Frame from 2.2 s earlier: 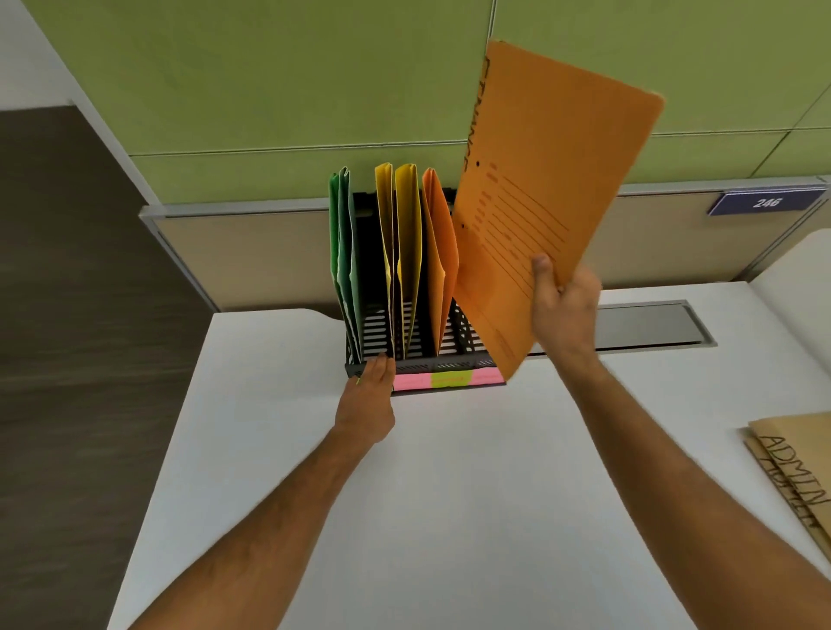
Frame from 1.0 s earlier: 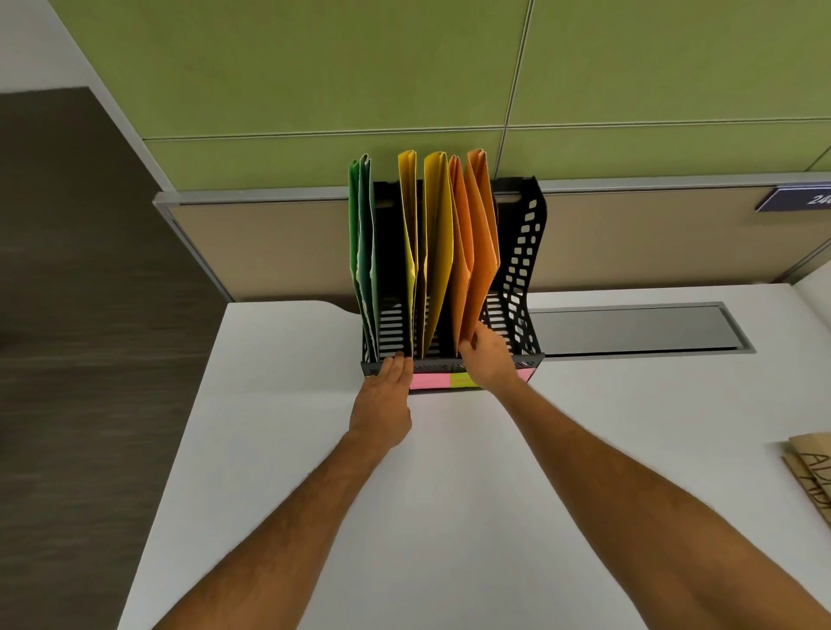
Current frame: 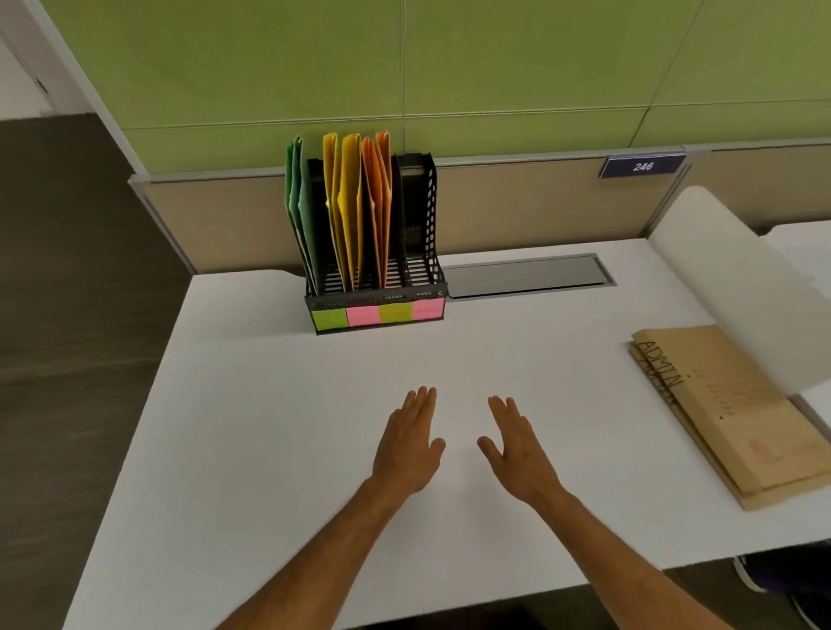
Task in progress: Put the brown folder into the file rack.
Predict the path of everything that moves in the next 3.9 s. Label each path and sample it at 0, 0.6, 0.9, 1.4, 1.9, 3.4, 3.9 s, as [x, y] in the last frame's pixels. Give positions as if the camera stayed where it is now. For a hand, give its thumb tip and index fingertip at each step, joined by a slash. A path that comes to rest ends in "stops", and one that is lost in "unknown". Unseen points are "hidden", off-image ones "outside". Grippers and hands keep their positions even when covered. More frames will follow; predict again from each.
brown ADMIN folder: [730, 405] [730, 405] [730, 405] [730, 405] [679, 415] [627, 422] [592, 399]
left hand: [443, 433]/[428, 386] [618, 486]/[592, 434] [659, 450]/[636, 401] [690, 426]/[672, 385] [725, 452]/[688, 420] [693, 474]/[655, 456] [650, 447]/[640, 426]
right hand: [482, 438]/[493, 398] [655, 482]/[661, 438] [701, 452]/[709, 412] [746, 431]/[753, 400] [747, 481]/[733, 437] [768, 466]/[771, 444] [789, 455]/[780, 439]

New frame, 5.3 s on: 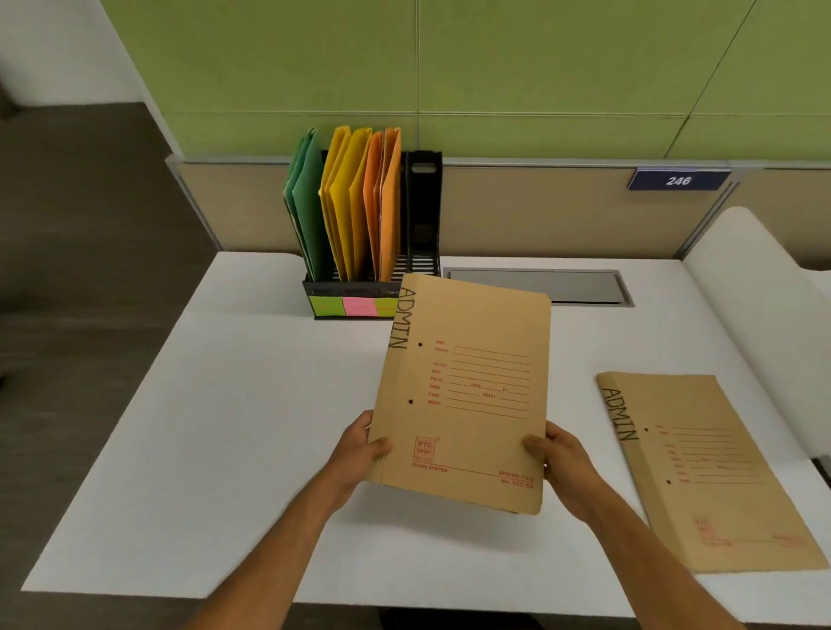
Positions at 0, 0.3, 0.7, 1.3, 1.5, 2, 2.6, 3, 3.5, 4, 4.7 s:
brown ADMIN folder: [467, 390] [459, 388] [472, 337] [495, 196] [472, 165] [420, 150] [418, 161] [410, 154] [420, 198] [417, 205] [417, 205]
left hand: [388, 442]/[394, 418] [369, 430]/[379, 406] [375, 371]/[379, 346] [393, 311]/[397, 272] [388, 310]/[395, 273] [393, 310]/[396, 275] [394, 310]/[397, 274] [394, 307]/[397, 272] [394, 309]/[398, 274] [410, 323]/[403, 289] [499, 431]/[494, 391]
right hand: [526, 443]/[515, 421] [508, 414]/[494, 407] [504, 361]/[498, 349] [500, 244]/[493, 234] [475, 211]/[466, 210] [420, 202]/[423, 209] [410, 218]/[417, 207] [410, 228]/[418, 205] [412, 268]/[416, 268] [426, 303]/[434, 283] [567, 432]/[576, 403]

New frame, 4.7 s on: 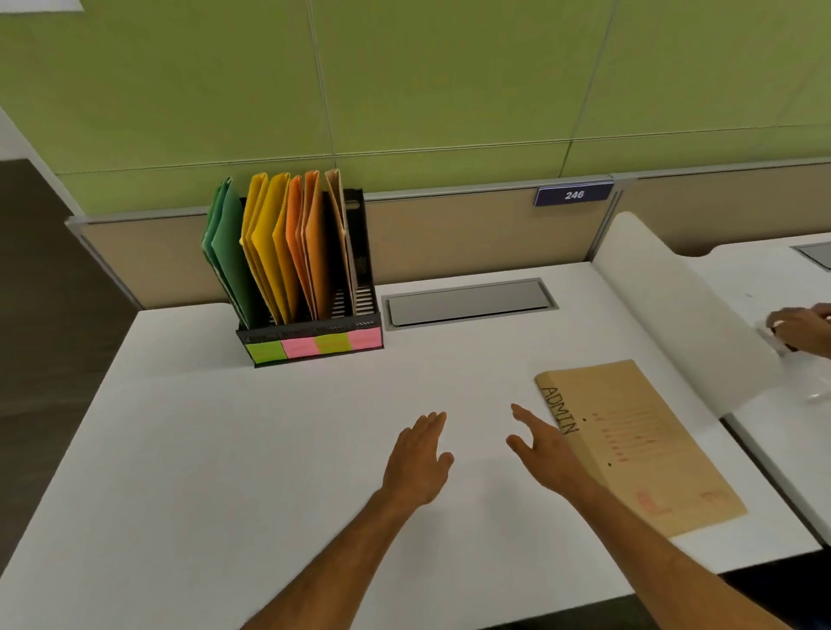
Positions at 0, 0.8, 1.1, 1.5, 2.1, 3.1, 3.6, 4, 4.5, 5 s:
brown ADMIN folder: [636, 442] [636, 442] [636, 442] [607, 448] [569, 438] [421, 423] [411, 420] [434, 402] [483, 310] [415, 194]
left hand: [448, 449]/[439, 410] [607, 503]/[583, 464] [628, 515]/[597, 477] [636, 514]/[604, 482] [579, 489]/[569, 468] [338, 477]/[342, 454] [309, 456]/[316, 435] [329, 384]/[327, 356] [333, 353]/[333, 312] [330, 355]/[333, 315]
right hand: [510, 437]/[515, 407] [680, 493]/[681, 457] [701, 503]/[705, 466] [711, 525]/[701, 485] [681, 509]/[668, 484] [466, 445]/[456, 431] [421, 416]/[418, 408] [437, 376]/[433, 371] [469, 294]/[463, 286] [385, 221]/[384, 218]

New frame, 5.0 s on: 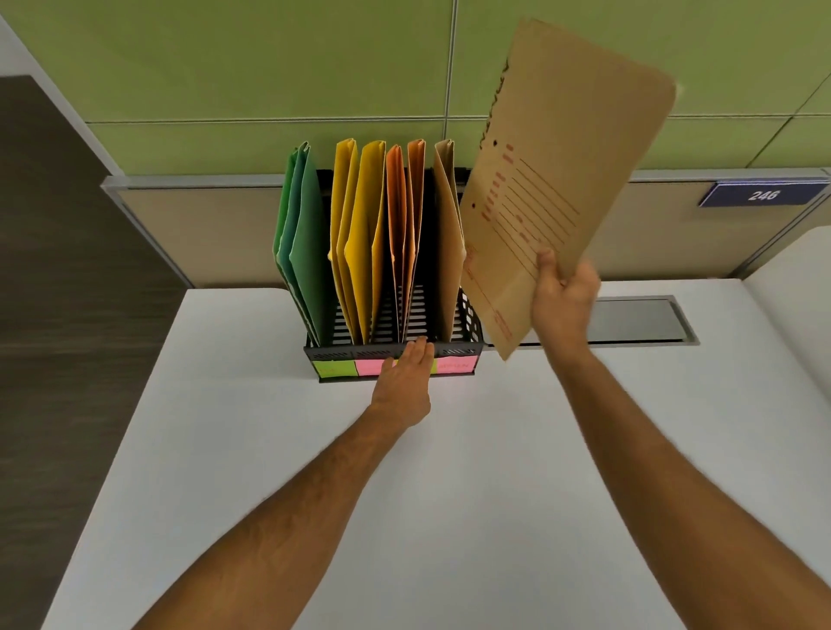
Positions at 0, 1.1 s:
brown ADMIN folder: [552, 182] [472, 230]
right hand: [545, 246]/[545, 240] [451, 319]/[452, 310]

